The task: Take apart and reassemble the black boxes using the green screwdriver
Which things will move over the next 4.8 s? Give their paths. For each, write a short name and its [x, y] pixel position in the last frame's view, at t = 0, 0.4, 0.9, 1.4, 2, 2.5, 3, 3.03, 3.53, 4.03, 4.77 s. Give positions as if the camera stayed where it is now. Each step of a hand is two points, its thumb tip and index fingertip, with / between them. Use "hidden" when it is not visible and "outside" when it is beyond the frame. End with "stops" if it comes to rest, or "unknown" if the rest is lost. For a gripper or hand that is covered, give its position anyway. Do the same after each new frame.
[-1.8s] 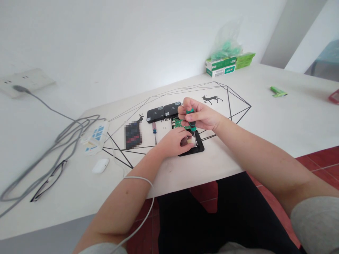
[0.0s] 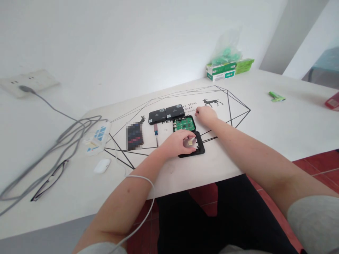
black box cover with white label: [192, 145] [184, 130] [169, 121] [173, 121] [182, 130] [182, 133] [182, 134] [182, 134] [181, 134] [178, 133] [179, 123]
black box shell with green circuit board: [184, 124] [188, 128] [183, 135] [182, 139] [182, 139] [182, 139] [182, 140] [182, 140] [180, 140] [178, 140] [180, 130]
left hand: [194, 150]/[195, 140] [185, 128]/[183, 120] [165, 119]/[164, 114] [173, 123]/[167, 112] [157, 124]/[156, 118] [163, 125]/[163, 121] [167, 126]/[167, 123] [168, 126]/[168, 123] [171, 127]/[170, 124] [174, 126]/[168, 121] [181, 125]/[176, 121]
right hand: [196, 113]/[196, 114] [189, 120]/[189, 118] [187, 128]/[186, 124] [176, 135]/[171, 116] [188, 140]/[176, 128] [188, 145]/[177, 131] [186, 147]/[175, 129] [185, 147]/[175, 128] [176, 146]/[177, 125] [178, 147]/[173, 121] [182, 126]/[179, 123]

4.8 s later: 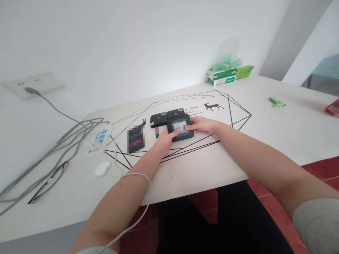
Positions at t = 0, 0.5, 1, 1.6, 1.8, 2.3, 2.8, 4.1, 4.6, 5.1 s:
black box cover with white label: [180, 127] [183, 127] [181, 128] [181, 129] [182, 129] [182, 129] [181, 129] [182, 130] [186, 133] [186, 134]
black box shell with green circuit board: [181, 134] [184, 134] [182, 135] [182, 135] [183, 135] [183, 135] [182, 135] [183, 136] [187, 140] [187, 141]
left hand: [183, 129]/[177, 124] [187, 140]/[166, 117] [183, 130]/[173, 118] [182, 128]/[178, 123] [182, 128]/[178, 123] [182, 129]/[178, 123] [181, 129]/[178, 123] [182, 125]/[181, 126] [162, 128]/[165, 129] [165, 132]/[166, 134]
right hand: [183, 129]/[180, 126] [185, 122]/[183, 123] [186, 126]/[183, 124] [186, 121]/[184, 124] [186, 121]/[184, 124] [186, 121]/[185, 124] [184, 121]/[187, 125] [183, 116]/[184, 123] [182, 121]/[187, 125] [185, 123]/[191, 127]

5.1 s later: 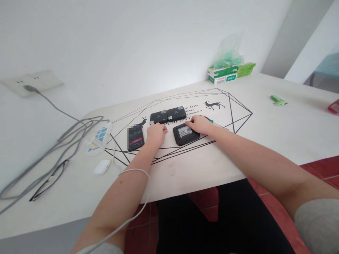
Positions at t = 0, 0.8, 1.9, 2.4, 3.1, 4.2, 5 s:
left hand: [165, 130]/[166, 132] [173, 128]/[175, 130] [173, 128]/[176, 129] [175, 128]/[176, 129] [173, 129]/[177, 130] [168, 129]/[168, 131] [165, 130]/[167, 132]

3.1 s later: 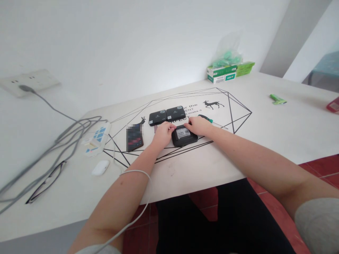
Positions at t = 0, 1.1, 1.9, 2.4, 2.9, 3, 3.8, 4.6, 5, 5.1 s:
left hand: [172, 129]/[176, 129] [167, 129]/[167, 131] [164, 130]/[166, 132] [164, 131]/[166, 131] [165, 130]/[165, 131] [164, 130]/[165, 131] [174, 129]/[175, 132] [178, 151]/[169, 148] [176, 150]/[169, 151] [175, 150]/[169, 152]

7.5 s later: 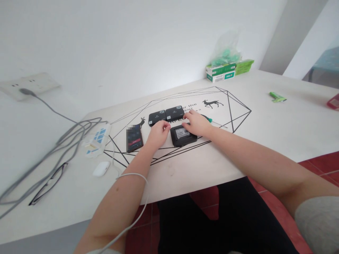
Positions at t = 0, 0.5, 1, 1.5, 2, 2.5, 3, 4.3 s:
green and black screwdriver: [209, 119] [209, 119] [209, 119] [206, 118] [204, 117] [203, 116] [199, 103] [190, 109]
left hand: [169, 127]/[170, 128] [175, 128]/[176, 130] [177, 132]/[174, 125] [181, 147]/[176, 127] [181, 148]/[177, 128] [183, 147]/[179, 127] [185, 149]/[181, 128] [187, 151]/[182, 128]
right hand: [183, 124]/[184, 121] [178, 128]/[176, 126] [183, 123]/[180, 123] [190, 125]/[186, 128] [190, 126]/[186, 130] [200, 118]/[202, 114] [197, 101]/[197, 91] [190, 104]/[186, 100]

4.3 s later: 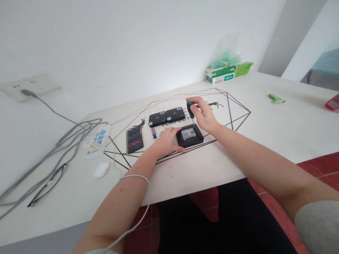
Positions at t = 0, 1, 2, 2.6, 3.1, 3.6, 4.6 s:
green and black screwdriver: [191, 111] [190, 112] [193, 110] [190, 112] [191, 112] [190, 109] [184, 116]
right hand: [191, 105]/[186, 101] [190, 105]/[184, 103] [189, 106]/[191, 101] [189, 108]/[185, 104] [189, 108]/[183, 102] [186, 110]/[184, 102] [179, 122]/[177, 109]

